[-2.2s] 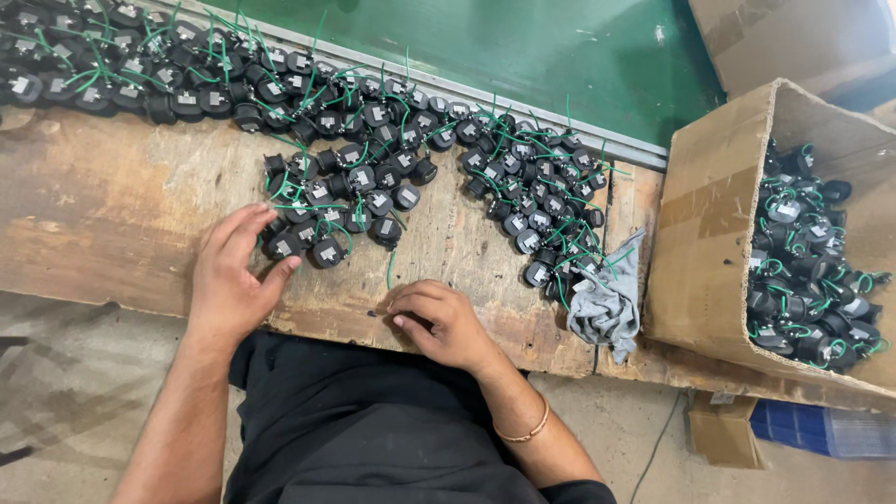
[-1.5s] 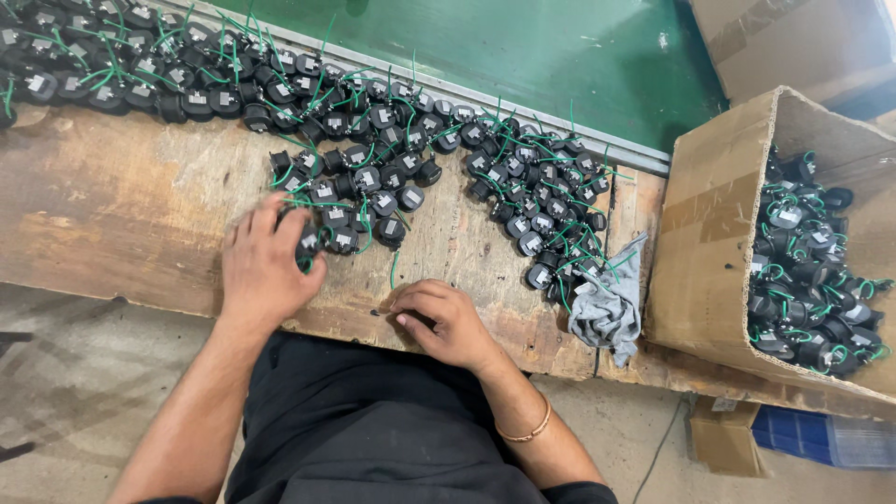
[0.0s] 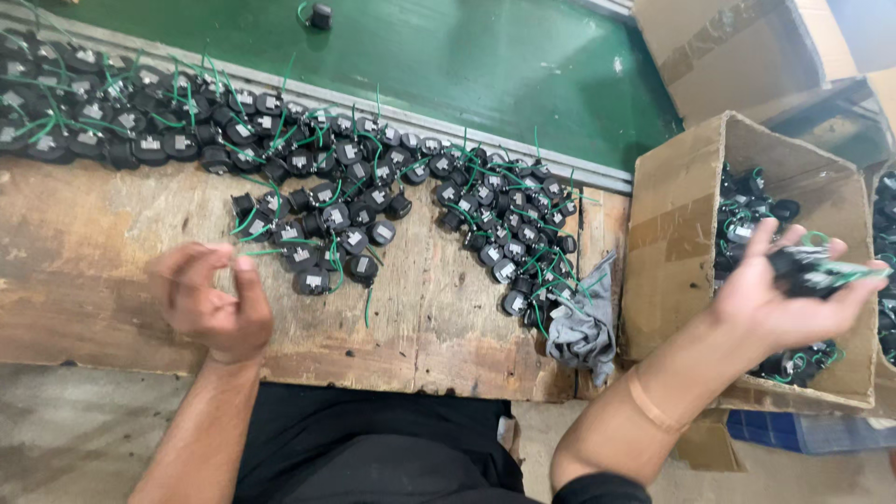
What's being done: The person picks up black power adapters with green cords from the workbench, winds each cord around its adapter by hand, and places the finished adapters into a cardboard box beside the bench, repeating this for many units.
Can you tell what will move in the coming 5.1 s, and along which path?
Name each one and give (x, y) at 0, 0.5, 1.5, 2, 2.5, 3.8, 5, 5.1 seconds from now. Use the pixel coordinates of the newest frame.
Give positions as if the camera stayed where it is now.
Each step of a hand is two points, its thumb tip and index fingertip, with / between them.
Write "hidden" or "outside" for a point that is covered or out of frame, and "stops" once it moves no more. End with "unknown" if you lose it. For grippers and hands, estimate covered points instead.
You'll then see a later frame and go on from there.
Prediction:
black adapter with green cord: hidden (298, 259) (275, 247) (407, 251) (402, 263) (427, 259) (403, 268) (407, 263)
left hand: (247, 255)/(236, 250) (295, 266)/(287, 257) (245, 237)/(229, 228) (399, 206)/(405, 200) (412, 257)/(400, 220) (393, 264)/(407, 245) (400, 242)/(394, 230) (381, 246)/(395, 235)
right hand: outside/(868, 257) (730, 243)/(754, 231) (395, 335)/(390, 314) (385, 263)/(384, 232) (385, 280)/(393, 244) (397, 267)/(410, 241) (380, 289)/(386, 248) (386, 286)/(396, 244)

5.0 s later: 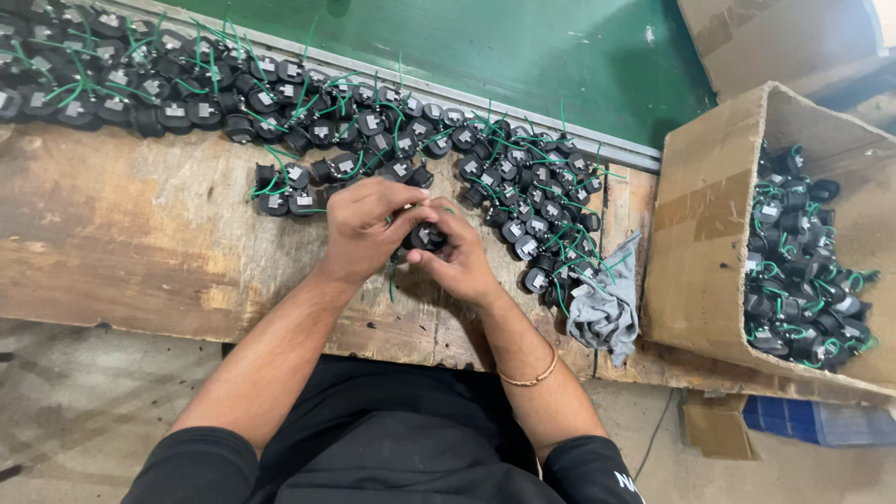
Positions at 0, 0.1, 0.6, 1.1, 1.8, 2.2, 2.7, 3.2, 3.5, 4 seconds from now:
black adapter with green cord: (428, 237) (432, 232) hidden hidden (456, 217) (455, 219) (455, 222) (454, 225) (446, 223) hidden
black adapter with green cord: hidden hidden (422, 251) (423, 245) (476, 235) (451, 252) (458, 254) (486, 217) stops
black adapter with green cord: hidden hidden hidden hidden (376, 187) (418, 239) (428, 240) (475, 200) (469, 196) (470, 205)
black adapter with green cord: hidden hidden hidden hidden hidden hidden hidden hidden (406, 203) (442, 221)
left hand: (427, 210)/(422, 197) (409, 213)/(424, 201) (408, 212)/(413, 203) (425, 233)/(398, 216) (370, 175)/(374, 159) (407, 225)/(411, 213) (362, 186)/(351, 189) (376, 175)/(373, 164) (410, 175)/(407, 168) (424, 214)/(427, 203)
right hand: (405, 258)/(411, 217) (411, 255)/(421, 213) (406, 287)/(423, 233) (397, 274)/(430, 226) (440, 236)/(445, 204) (408, 267)/(415, 233) (415, 261)/(425, 229) (479, 215)/(472, 191) (469, 215)/(465, 186) (457, 229)/(461, 195)

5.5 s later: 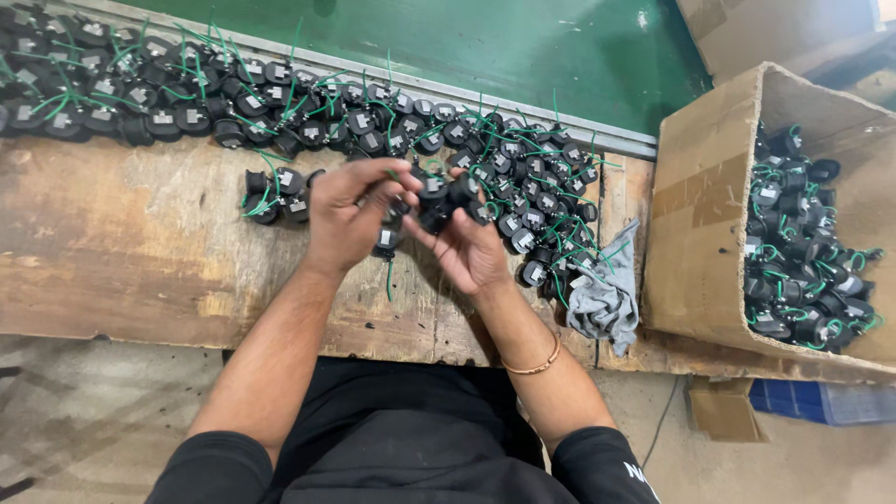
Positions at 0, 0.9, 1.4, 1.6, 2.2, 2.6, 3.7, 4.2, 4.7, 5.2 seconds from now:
black adapter with green cord: hidden hidden (735, 230) outside hidden hidden hidden hidden hidden hidden
black adapter with green cord: (475, 210) (462, 240) (801, 237) outside hidden hidden hidden hidden hidden hidden
black adapter with green cord: (463, 189) (458, 213) (775, 209) outside hidden hidden hidden hidden hidden hidden
black adapter with green cord: (433, 189) (429, 201) (749, 206) outside hidden hidden hidden hidden hidden hidden
black adapter with green cord: (396, 209) (410, 227) (731, 232) outside hidden hidden hidden hidden hidden hidden
black adapter with green cord: hidden hidden hidden hidden hidden (408, 233) (466, 216) (450, 219) (433, 240) (437, 238)
black adapter with green cord: hidden hidden hidden hidden hidden hidden hidden (386, 219) (415, 230) (419, 233)
black adapter with green cord: (385, 242) (385, 242) (385, 242) (385, 242) (385, 242) (383, 246) (378, 256) (388, 259) (398, 263) (398, 263)
left hand: (401, 186)/(404, 167) (418, 211)/(391, 207) (367, 179)/(350, 184) (366, 183)/(351, 184) (391, 206)/(381, 173) (403, 209)/(404, 201) (380, 284)/(395, 258) (392, 229)/(393, 211) (406, 214)/(405, 190) (410, 231)/(413, 221)
right hand: (461, 213)/(455, 173) (418, 235)/(445, 198) (759, 247)/(811, 216) (879, 200)/outside (426, 255)/(415, 244) (406, 259)/(411, 202) (446, 219)/(457, 186) (425, 230)/(438, 184) (405, 251)/(404, 223) (407, 250)/(409, 212)

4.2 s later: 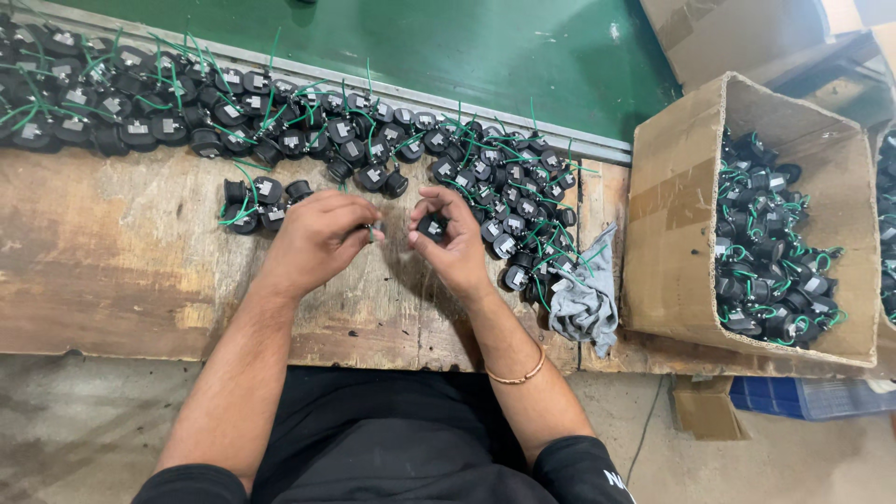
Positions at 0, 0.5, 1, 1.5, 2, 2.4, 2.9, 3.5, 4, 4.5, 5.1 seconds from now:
black adapter with green cord: (433, 227) (416, 249) (419, 247) (413, 249) hidden hidden hidden hidden hidden hidden hidden
black adapter with green cord: (367, 228) (397, 239) (401, 242) (394, 245) (437, 215) (433, 223) (409, 254) hidden hidden hidden hidden
black adapter with green cord: (370, 269) (380, 272) (380, 272) (380, 272) (377, 256) (368, 224) (387, 252) (384, 249) (468, 228) (466, 227) (440, 243)
black adapter with green cord: (378, 211) (378, 211) (378, 211) (378, 211) (378, 211) (378, 211) (378, 211) (378, 211) (379, 210) (362, 211) (409, 231)
left hand: (374, 238)/(374, 220) (387, 222)/(386, 199) (391, 240)/(395, 229) (390, 234)/(377, 226) (398, 260)/(405, 225) (355, 204)/(356, 191) (384, 227)/(389, 216) (386, 236)/(370, 226) (384, 212)/(382, 194) (375, 209)/(367, 195) (385, 197)/(385, 190)
right hand: (407, 239)/(419, 193) (388, 260)/(386, 233) (389, 259)/(390, 221) (381, 257)/(386, 222) (420, 227)/(437, 179) (407, 237)/(411, 197) (377, 275)/(379, 236) (378, 268)/(381, 235) (428, 222)/(444, 216) (428, 221)/(441, 214) (403, 256)/(403, 232)

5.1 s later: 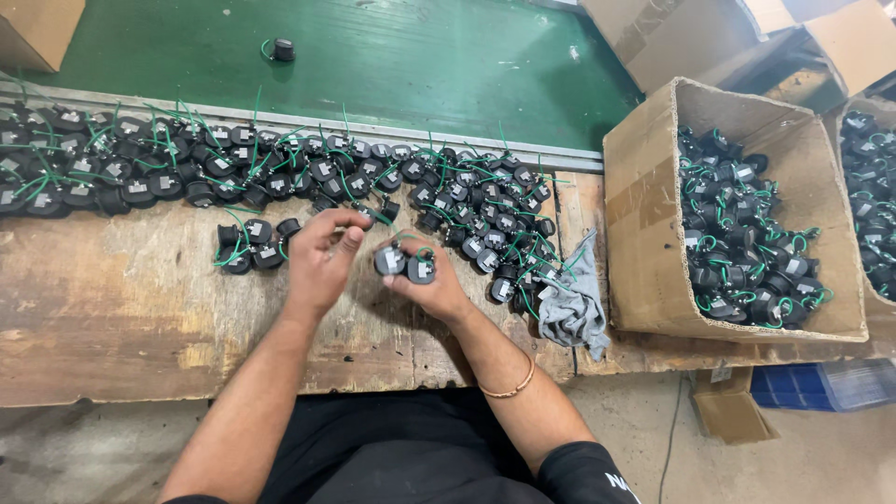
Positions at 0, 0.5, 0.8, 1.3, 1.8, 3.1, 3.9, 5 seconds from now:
black adapter with green cord: (421, 269) (425, 268) (409, 275) (403, 282) (409, 274) (408, 272) (410, 268) (397, 278)
black adapter with green cord: (391, 260) (391, 256) (381, 262) (378, 269) (378, 262) (379, 265) (381, 261) (366, 273)
left hand: (363, 230)/(363, 223) (357, 245)/(359, 223) (371, 261)/(361, 236) (384, 265)/(369, 257) (354, 235)/(336, 200) outside unknown
right hand: (386, 285)/(385, 262) (390, 280)/(395, 246) (382, 280)/(384, 250) (382, 289)/(376, 254) (376, 283)/(385, 252) (378, 285)/(384, 253) (382, 280)/(387, 249) (369, 291)/(371, 258)

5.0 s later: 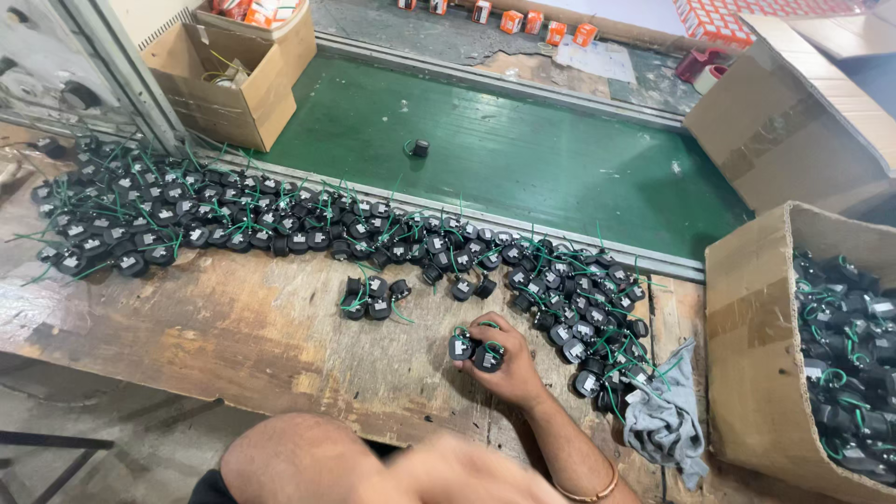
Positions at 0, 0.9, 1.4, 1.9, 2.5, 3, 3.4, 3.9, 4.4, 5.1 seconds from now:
black adapter with green cord: (489, 357) (526, 329) (523, 324) (531, 327) (535, 309) (525, 325) (544, 323) (541, 324) (538, 323) (533, 324)
black adapter with green cord: (461, 347) (508, 311) (507, 306) (519, 310) (510, 309) (516, 308) (535, 308) (532, 307) (529, 307) (525, 308)
black adapter with green cord: (463, 288) (493, 338) (489, 334) (495, 330) (510, 330) (494, 317) (511, 320) (508, 317) (504, 318) (503, 302)
black adapter with green cord: hidden hidden hidden hidden hidden hidden (465, 322) (452, 297) (448, 288) (484, 316)
right hand: (460, 365)/(467, 333) (500, 323)/(505, 298) (503, 320)/(507, 292) (508, 320)/(512, 296) (533, 313)/(527, 291) (501, 319)/(515, 293) (521, 318)/(536, 293) (517, 317)/(532, 293) (514, 319)/(525, 295) (509, 321)/(521, 292)

